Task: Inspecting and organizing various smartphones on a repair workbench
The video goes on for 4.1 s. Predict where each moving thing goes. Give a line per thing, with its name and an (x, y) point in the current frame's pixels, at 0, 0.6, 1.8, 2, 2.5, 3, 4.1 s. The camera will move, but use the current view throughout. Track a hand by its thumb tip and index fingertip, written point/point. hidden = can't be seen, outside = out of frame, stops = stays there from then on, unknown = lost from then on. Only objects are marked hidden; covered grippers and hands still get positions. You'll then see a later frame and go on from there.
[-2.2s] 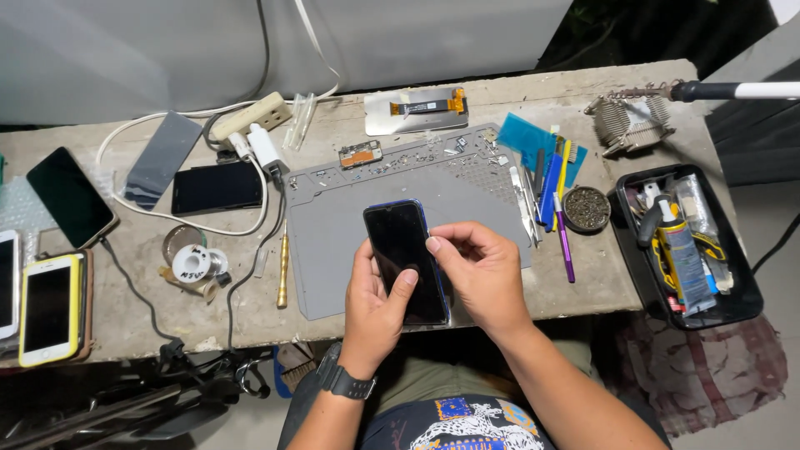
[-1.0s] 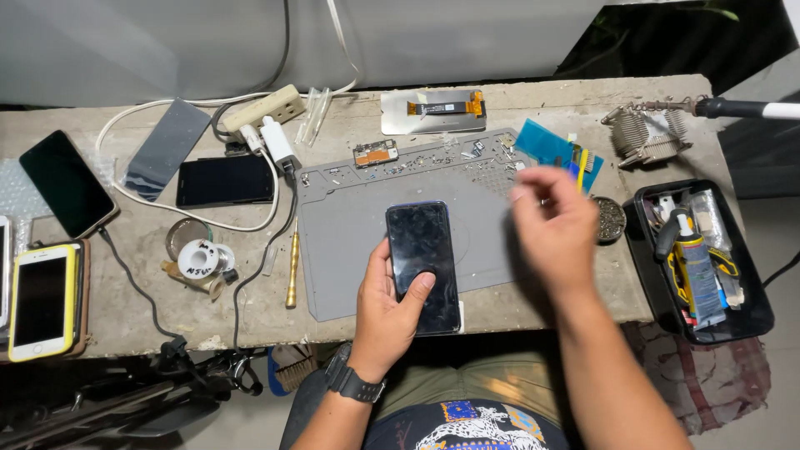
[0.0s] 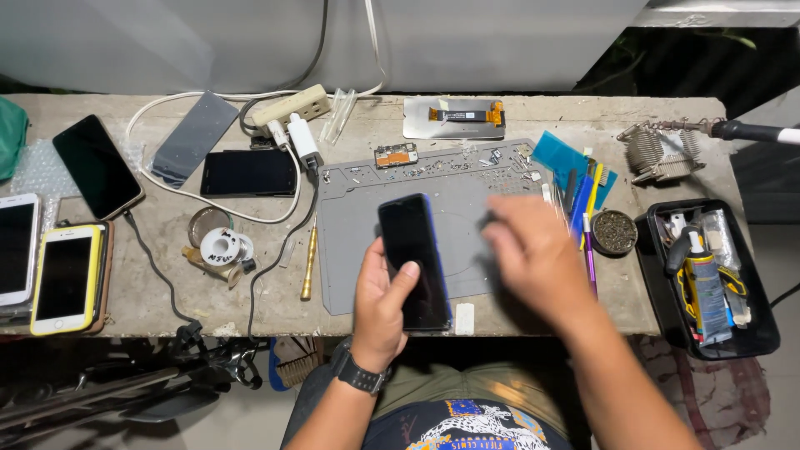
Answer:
blue smartphone with black screen: (415, 260) (389, 255) (359, 272) (358, 273) (345, 265) (350, 274) (350, 272)
left hand: (410, 263)/(395, 233) (380, 259)/(376, 235) (355, 277)/(348, 253) (355, 278)/(350, 251) (341, 270)/(333, 246) (347, 277)/(339, 250) (346, 278)/(338, 253)
right hand: (491, 229)/(488, 209) (421, 287)/(410, 244) (441, 233)/(458, 198) (410, 278)/(404, 234) (420, 288)/(431, 240) (461, 268)/(470, 227) (446, 287)/(464, 239)

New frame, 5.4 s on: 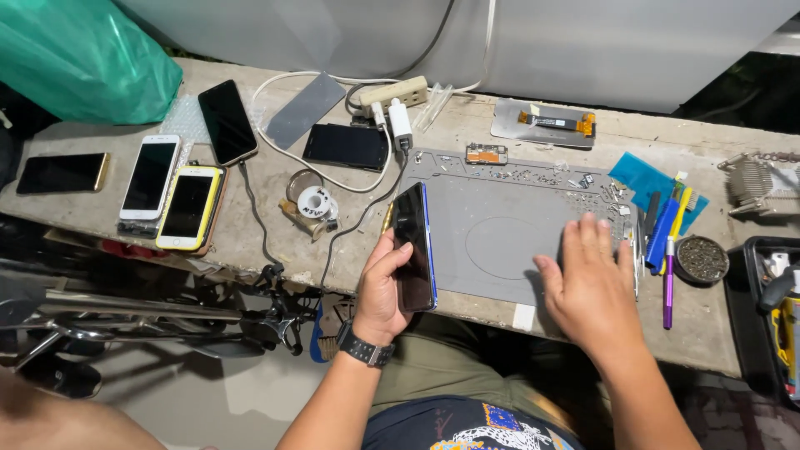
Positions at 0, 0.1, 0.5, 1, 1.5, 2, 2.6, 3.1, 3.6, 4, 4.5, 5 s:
right hand: (537, 259)/(570, 225) (522, 267)/(551, 225) (495, 246)/(508, 215) (475, 248)/(484, 212) (446, 247)/(445, 209) (450, 244)/(452, 210) (509, 249)/(531, 211) (495, 276)/(500, 235) (469, 267)/(471, 227) (462, 313)/(460, 266) (495, 316)/(501, 266) (483, 319)/(493, 269)

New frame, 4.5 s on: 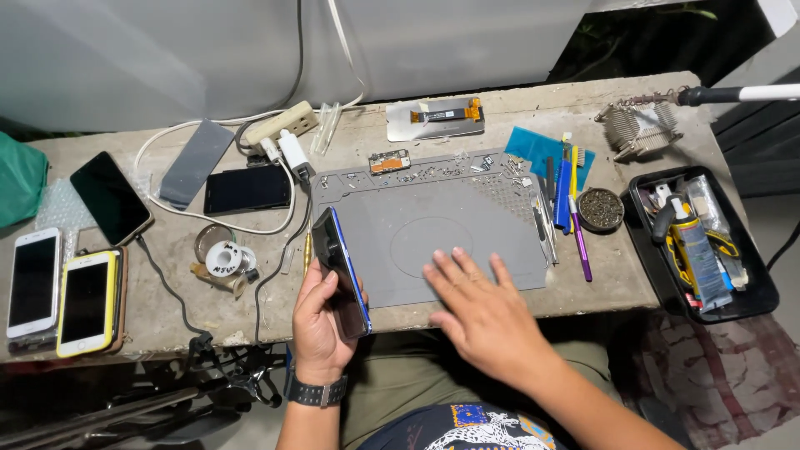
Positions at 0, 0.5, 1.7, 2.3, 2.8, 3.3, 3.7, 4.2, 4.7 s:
blue smartphone with black screen: (342, 273) (341, 270) (323, 277) (324, 278) (297, 288) (310, 280) (355, 257) (315, 254) (363, 253)
left hand: (336, 276)/(336, 250) (335, 274)/(334, 254) (318, 281)/(317, 269) (318, 279)/(317, 265) (291, 292)/(290, 275) (303, 281)/(296, 253) (341, 264)/(333, 243) (301, 265)/(290, 233) (353, 265)/(338, 236)
right hand: (430, 318)/(424, 268) (419, 325)/(417, 273) (423, 230)/(447, 198) (441, 228)/(459, 189) (389, 276)/(400, 223) (403, 259)/(396, 258) (411, 260)/(406, 237) (411, 265)/(404, 257) (409, 259)/(394, 243)

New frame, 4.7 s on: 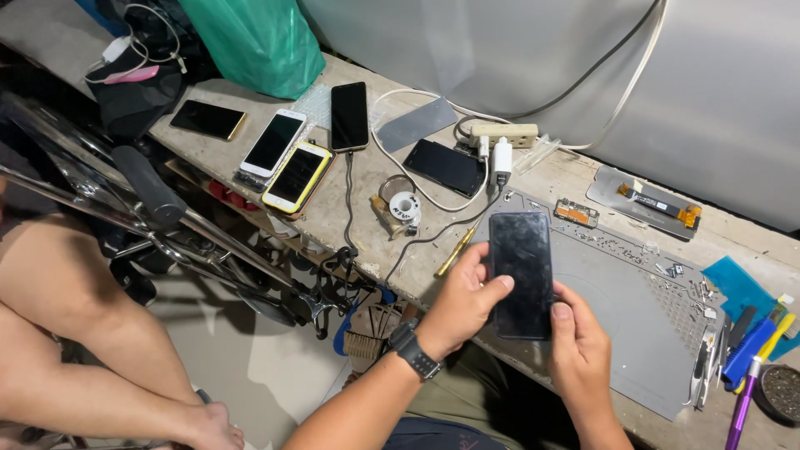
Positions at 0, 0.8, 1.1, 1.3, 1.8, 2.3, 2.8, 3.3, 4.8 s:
blue smartphone with black screen: (521, 275) (535, 284) stops
gray reflective screen film: (416, 125) (435, 115) (439, 115) (436, 110) (438, 106) (449, 128) (446, 155) (399, 86) (438, 121)
left hand: (511, 280)/(509, 249) (433, 126)/(427, 105) (430, 120)/(426, 108) (432, 121)/(433, 92) (428, 114)/(433, 98) (416, 127)/(423, 130) (420, 164)/(423, 161) (419, 99)/(389, 97) (437, 134)/(424, 117)

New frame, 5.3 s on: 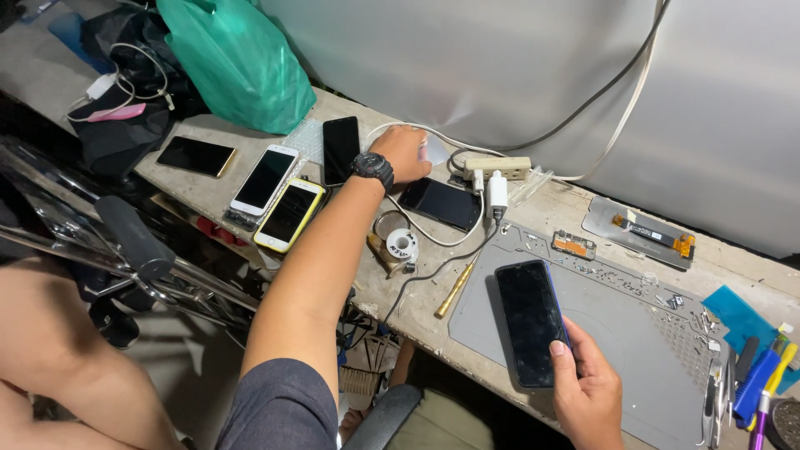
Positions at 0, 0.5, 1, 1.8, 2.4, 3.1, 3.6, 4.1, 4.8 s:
blue smartphone with black screen: (532, 324) (535, 324) (535, 320) (541, 318) (581, 345) (584, 346) (581, 346) (573, 337) (545, 300)
gray reflective screen film: (432, 151) (406, 158) stops
left hand: (425, 164)/(419, 154) (440, 146)/(446, 148) (448, 136)/(448, 145) (484, 135)/(478, 144) (541, 240)/(535, 246) (599, 263)/(596, 267) (607, 253)/(605, 260) (538, 318)/(517, 322) (475, 354)/(457, 364)
right hand: (559, 345)/(557, 317) (561, 344)/(562, 317) (562, 342)/(561, 313) (567, 340)/(567, 312) (605, 371)/(606, 342) (605, 373)/(606, 343) (602, 370)/(603, 342) (603, 359)/(602, 331) (561, 337)/(566, 302)

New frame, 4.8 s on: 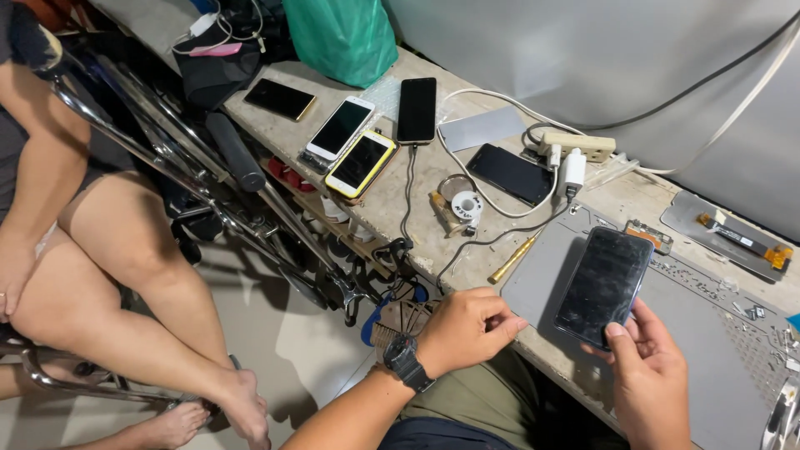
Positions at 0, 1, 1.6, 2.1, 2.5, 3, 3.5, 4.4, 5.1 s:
blue smartphone with black screen: (604, 288) (584, 288) (580, 287) (527, 252) (487, 228) (366, 114) (343, 119) (340, 113) (383, 87)
smartphone in yellow case: (360, 164) (362, 160) (368, 161) (375, 157) stops
white smartphone with silver back: (340, 127) (340, 127) (340, 127) (340, 127) (340, 127) (340, 127) (340, 127) (353, 120) (401, 83)
left hand: (522, 324)/(502, 330) (370, 188)/(342, 156) (378, 189)/(348, 156) (505, 262)/(484, 218) (526, 254)/(470, 197) (390, 133)/(351, 105) (363, 130)/(326, 90) (363, 124)/(329, 86) (376, 68)/(421, 80)
right hand: (615, 326)/(626, 294) (590, 329)/(610, 296) (589, 327)/(605, 296) (540, 297)/(552, 257) (490, 292)/(507, 243) (617, 314)/(616, 295) (622, 319)/(618, 305) (623, 317)/(618, 306) (623, 327)/(616, 314)

